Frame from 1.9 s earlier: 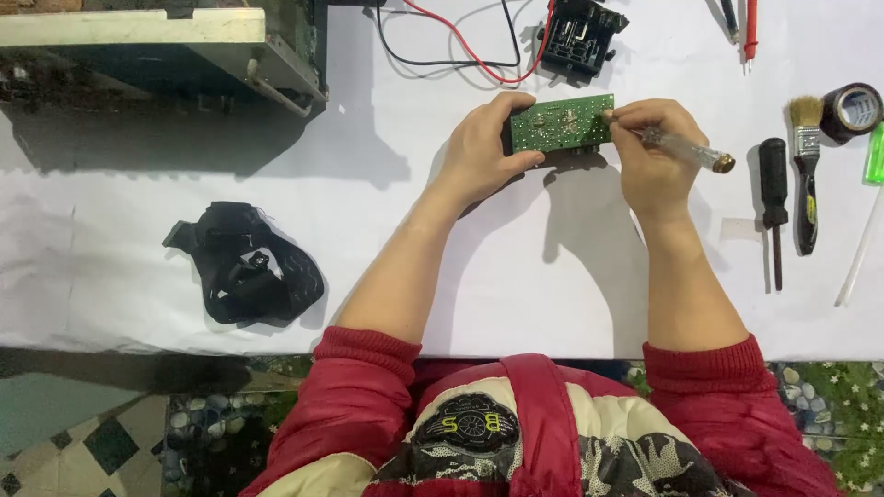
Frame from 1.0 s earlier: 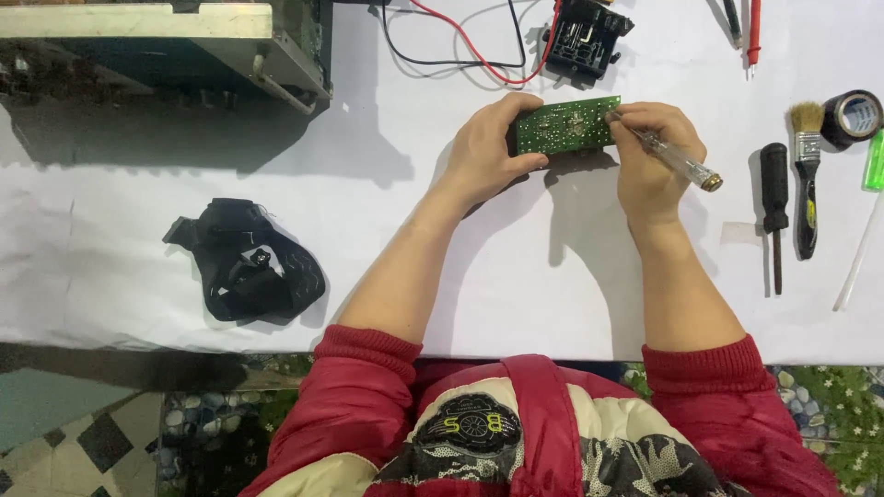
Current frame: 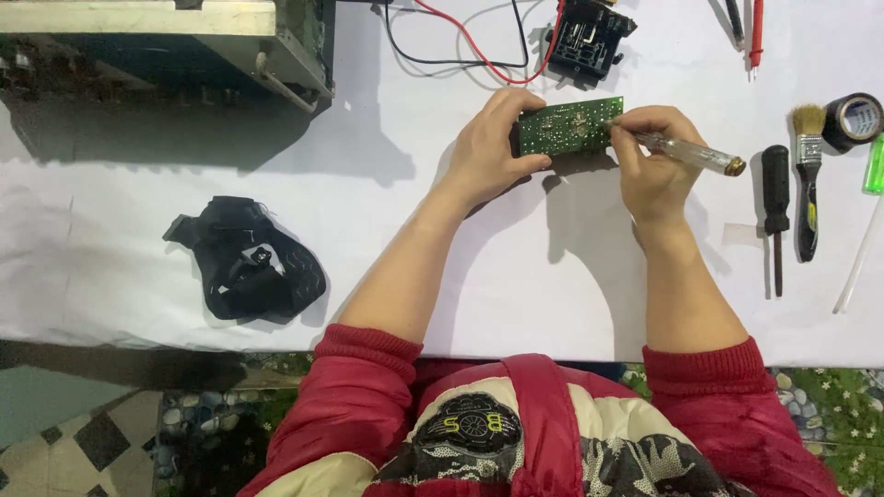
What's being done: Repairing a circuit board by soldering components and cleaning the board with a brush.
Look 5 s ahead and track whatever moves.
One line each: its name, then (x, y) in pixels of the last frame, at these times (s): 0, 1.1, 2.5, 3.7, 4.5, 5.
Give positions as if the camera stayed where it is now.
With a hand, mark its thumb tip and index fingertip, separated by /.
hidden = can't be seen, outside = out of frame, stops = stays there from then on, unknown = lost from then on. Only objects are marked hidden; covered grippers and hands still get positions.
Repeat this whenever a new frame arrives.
clear-handled tester screwdriver: (675, 148) (691, 138) stops
right hand: (622, 124)/(621, 125) (619, 135)/(631, 127) (617, 130)/(633, 128) (629, 126)/(642, 126) stops

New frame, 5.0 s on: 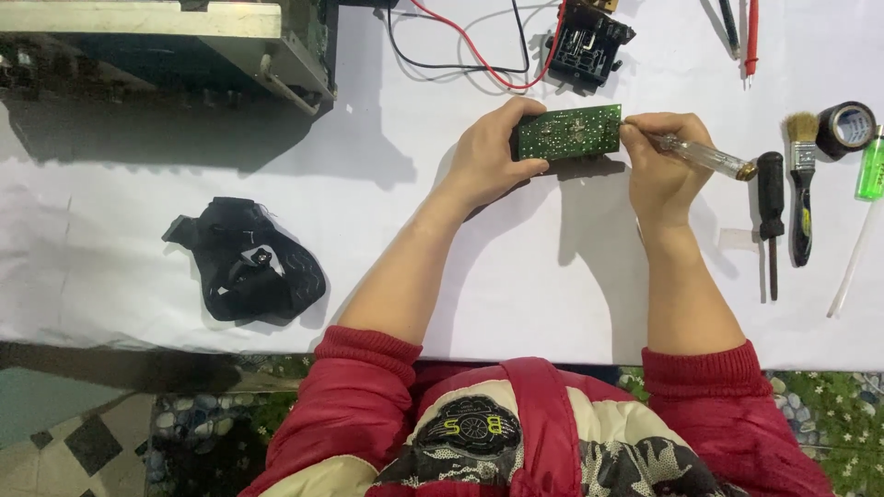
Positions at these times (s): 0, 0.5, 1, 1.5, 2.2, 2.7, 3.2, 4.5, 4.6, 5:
clear-handled tester screwdriver: (687, 148) (686, 147) (687, 147) (694, 139) (694, 139) (701, 135) (703, 132) (693, 140) stops
right hand: (621, 121)/(640, 127) (625, 115)/(646, 123) (631, 111)/(647, 119) (639, 122)/(648, 124) (635, 118)/(649, 122) (642, 126)/(652, 127) (639, 123)/(655, 126) (627, 133)/(634, 133) stops

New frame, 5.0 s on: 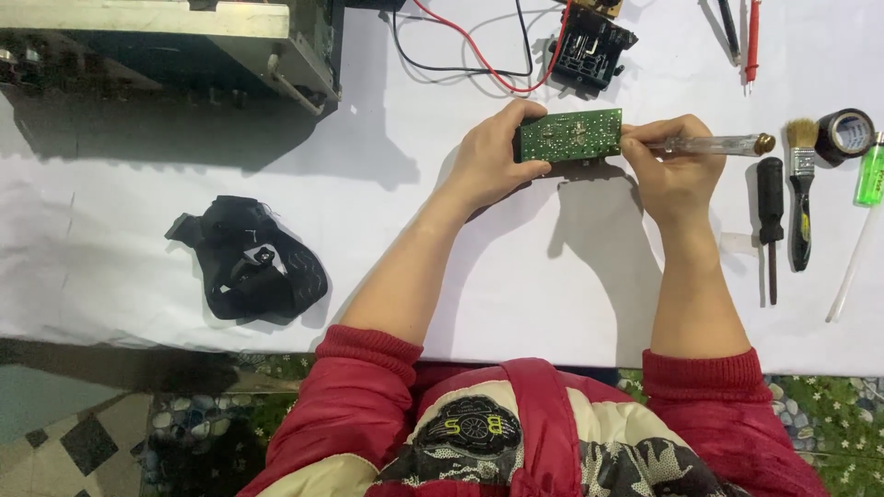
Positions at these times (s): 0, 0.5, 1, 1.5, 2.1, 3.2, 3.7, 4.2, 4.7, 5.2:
clear-handled tester screwdriver: (693, 145) (691, 146) (688, 148) (688, 149) (678, 152) (674, 155) (674, 157) (659, 162) (662, 165) (661, 170)
right hand: (630, 138)/(636, 139) (625, 140)/(634, 140) (610, 142)/(628, 142) (609, 139)/(629, 137) (601, 147)/(624, 144) (597, 141)/(618, 140) (602, 138)/(621, 141) (599, 154)/(607, 149) stops

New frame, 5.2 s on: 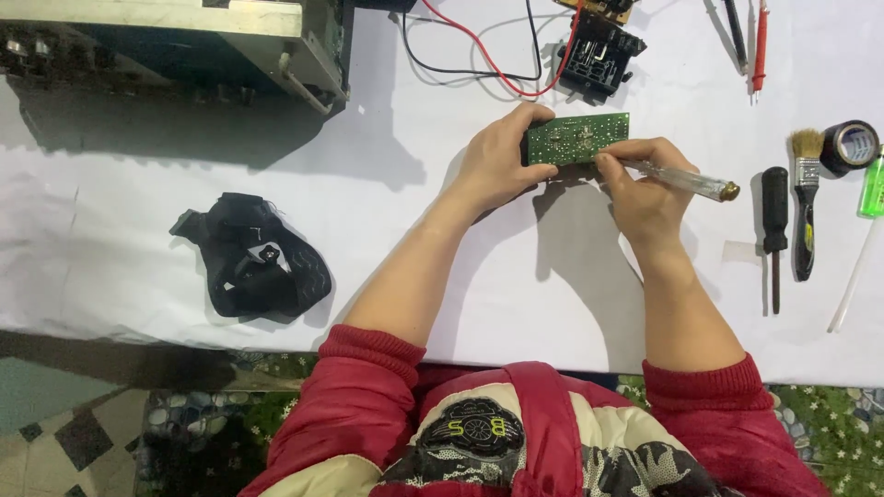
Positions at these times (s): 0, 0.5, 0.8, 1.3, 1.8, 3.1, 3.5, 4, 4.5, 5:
clear-handled tester screwdriver: (667, 175) (649, 180) (648, 180) (642, 185) (673, 163) (703, 210) stops
black-handled screwdriver: (775, 239) (775, 239) (775, 239) (775, 239) (775, 239) (790, 246) (783, 223) (663, 150) (672, 141) (653, 121)
right hand: (600, 154)/(609, 151) (588, 163)/(597, 156) (582, 162)/(593, 156) (582, 163)/(588, 161) (608, 142)/(617, 149) (788, 258)/(797, 242) (755, 238)/(796, 199) (583, 148)/(600, 119) (613, 144)/(662, 104) (613, 112)/(630, 108)

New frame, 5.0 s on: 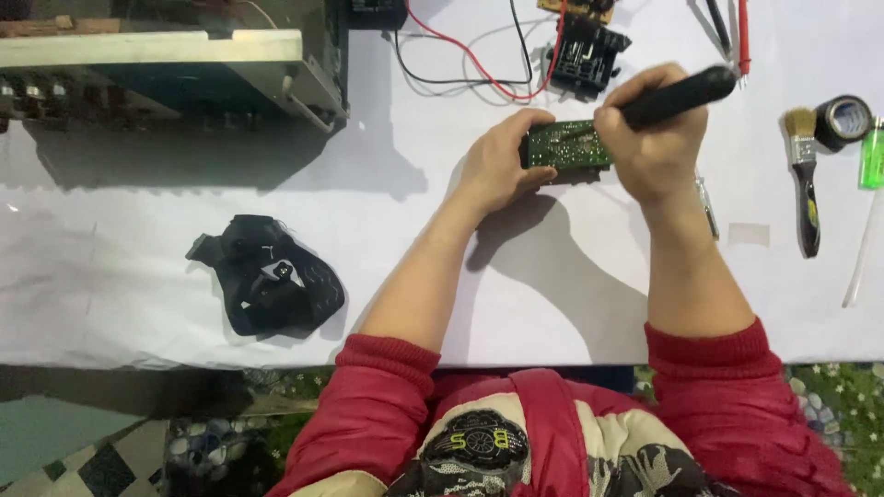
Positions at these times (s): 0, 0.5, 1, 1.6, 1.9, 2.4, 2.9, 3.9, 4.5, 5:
black-handled screwdriver: (646, 110) (662, 109) (661, 117) (650, 127) (645, 128) (659, 119) (668, 117) (685, 116) stops
right hand: (607, 107)/(623, 101) (614, 121)/(653, 96) (613, 130)/(647, 108) (603, 125)/(640, 114) (603, 127)/(640, 117) (619, 117)/(657, 106) (630, 116)/(665, 104) (630, 108)/(673, 95) (617, 109)/(655, 100) (617, 110)/(655, 102)

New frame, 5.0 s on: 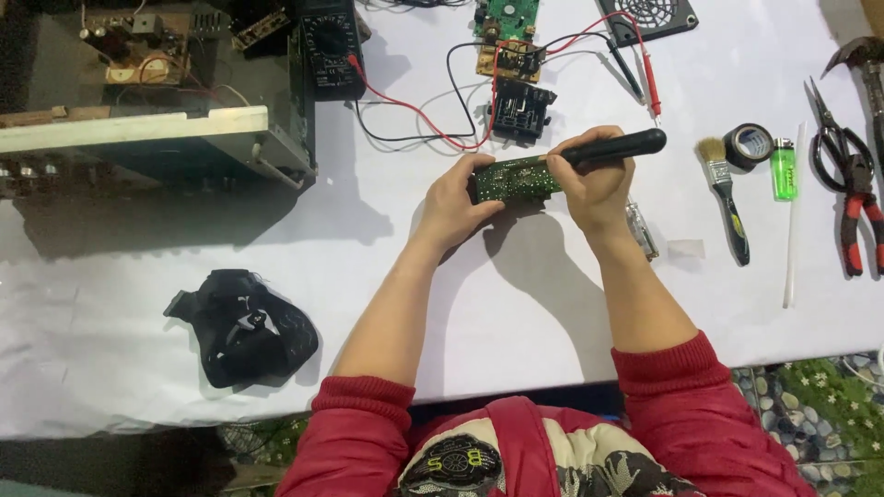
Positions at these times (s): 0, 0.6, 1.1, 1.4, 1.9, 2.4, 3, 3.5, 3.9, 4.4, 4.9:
black-handled screwdriver: (586, 153) (594, 151) (591, 152) (593, 151) (589, 154) (588, 153) (589, 155) (614, 140) (604, 152) (601, 156) (590, 161)
right hand: (548, 152)/(576, 143) (555, 148)/(584, 140) (553, 150)/(580, 142) (555, 152)/(580, 142) (553, 154)/(577, 144) (552, 154)/(575, 145) (553, 152)/(576, 145) (583, 139)/(602, 127) (573, 148)/(591, 144) (571, 154)/(587, 150) (560, 156)/(576, 154)

